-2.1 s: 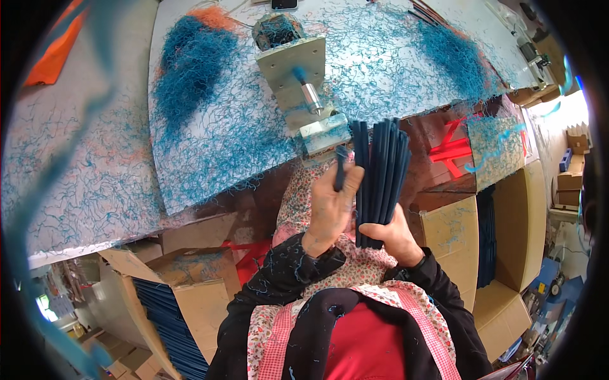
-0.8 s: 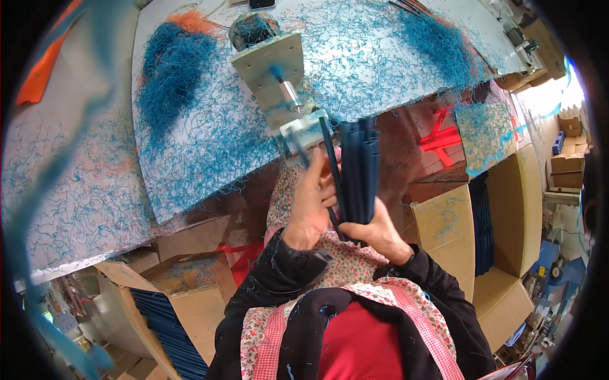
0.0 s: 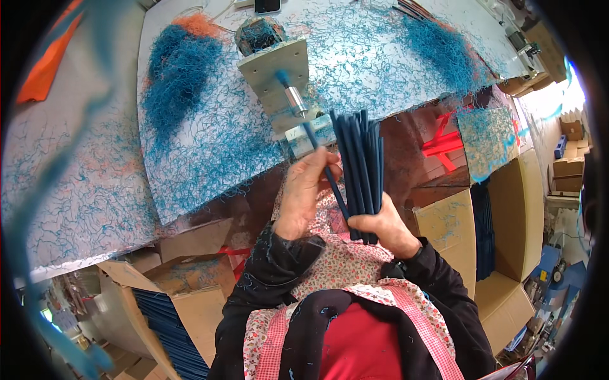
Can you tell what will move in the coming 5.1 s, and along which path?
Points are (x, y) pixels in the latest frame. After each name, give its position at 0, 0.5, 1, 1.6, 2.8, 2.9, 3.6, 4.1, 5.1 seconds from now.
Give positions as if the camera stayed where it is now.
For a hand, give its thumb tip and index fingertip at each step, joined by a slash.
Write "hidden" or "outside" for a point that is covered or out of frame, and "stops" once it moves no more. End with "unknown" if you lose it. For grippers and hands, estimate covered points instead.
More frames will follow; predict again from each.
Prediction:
bundle of dark blue tubes: (361, 175) (356, 189) (280, 234) (254, 252) hidden hidden hidden hidden hidden
left hand: (311, 145)/(330, 159) (286, 236)/(274, 219) (289, 233)/(283, 201) (259, 257)/(250, 230) (143, 290)/(145, 282) (153, 284)/(155, 277) (299, 214)/(293, 215) (437, 233)/(459, 211) (438, 246)/(465, 223)
right hand: (351, 226)/(347, 200) (349, 248)/(341, 221) (306, 271)/(287, 248) (231, 189)/(216, 168) (336, 217)/(329, 204) (341, 220)/(333, 207) (468, 257)/(472, 252) (460, 263)/(469, 253) (430, 247)/(434, 237)

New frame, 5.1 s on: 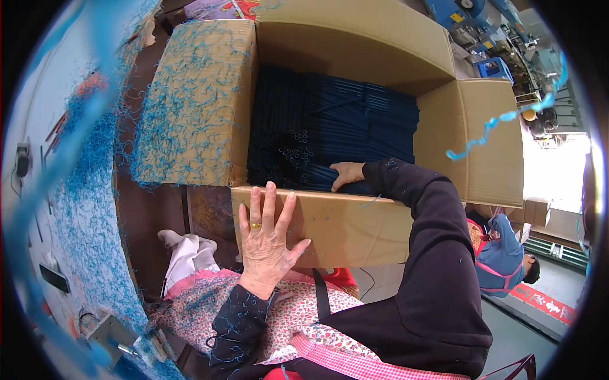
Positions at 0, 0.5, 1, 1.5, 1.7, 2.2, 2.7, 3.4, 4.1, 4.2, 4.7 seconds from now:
bundle of dark blue tubes: hidden hidden hidden (373, 136) (308, 115) (212, 369) outside (188, 371) (212, 369) (209, 370) (188, 372)
left hand: (308, 243)/(293, 195) (307, 243)/(296, 194) (306, 240)/(292, 192) (250, 273)/(224, 255) (210, 300)/(195, 283) (199, 378)/(189, 354) (212, 370)/(201, 355) (185, 366)/(179, 361) (208, 368)/(198, 355) (205, 368)/(195, 356) (181, 367)/(173, 358)
right hand: (334, 191)/(330, 170) (352, 192)/(343, 176) (372, 189)/(360, 165) (382, 160)/(374, 141) (310, 172)/(288, 133) (236, 370)/(221, 356) outside (206, 363)/(191, 355) (173, 358)/(179, 357) (176, 359)/(182, 359) (191, 366)/(191, 356)

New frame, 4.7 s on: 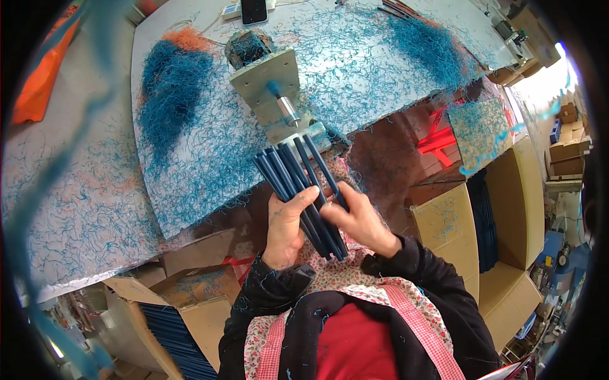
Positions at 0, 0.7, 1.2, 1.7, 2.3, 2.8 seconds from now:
bundle of dark blue tubes: (300, 199) (305, 222) (299, 195) (305, 213) (300, 186) (306, 214)
small bunch of dark blue tubes: (326, 176) (330, 178) (334, 184) (335, 179) stops
left hand: (316, 189)/(311, 175) (318, 214)/(313, 200) (317, 184)/(312, 175) (318, 201)/(313, 188) (319, 176)/(314, 166) (322, 204)/(320, 191)
right hand: (324, 201)/(325, 196) (329, 196)/(320, 191) (330, 205)/(325, 191) (331, 198)/(327, 188) (329, 212)/(327, 200) (333, 207)/(329, 199)

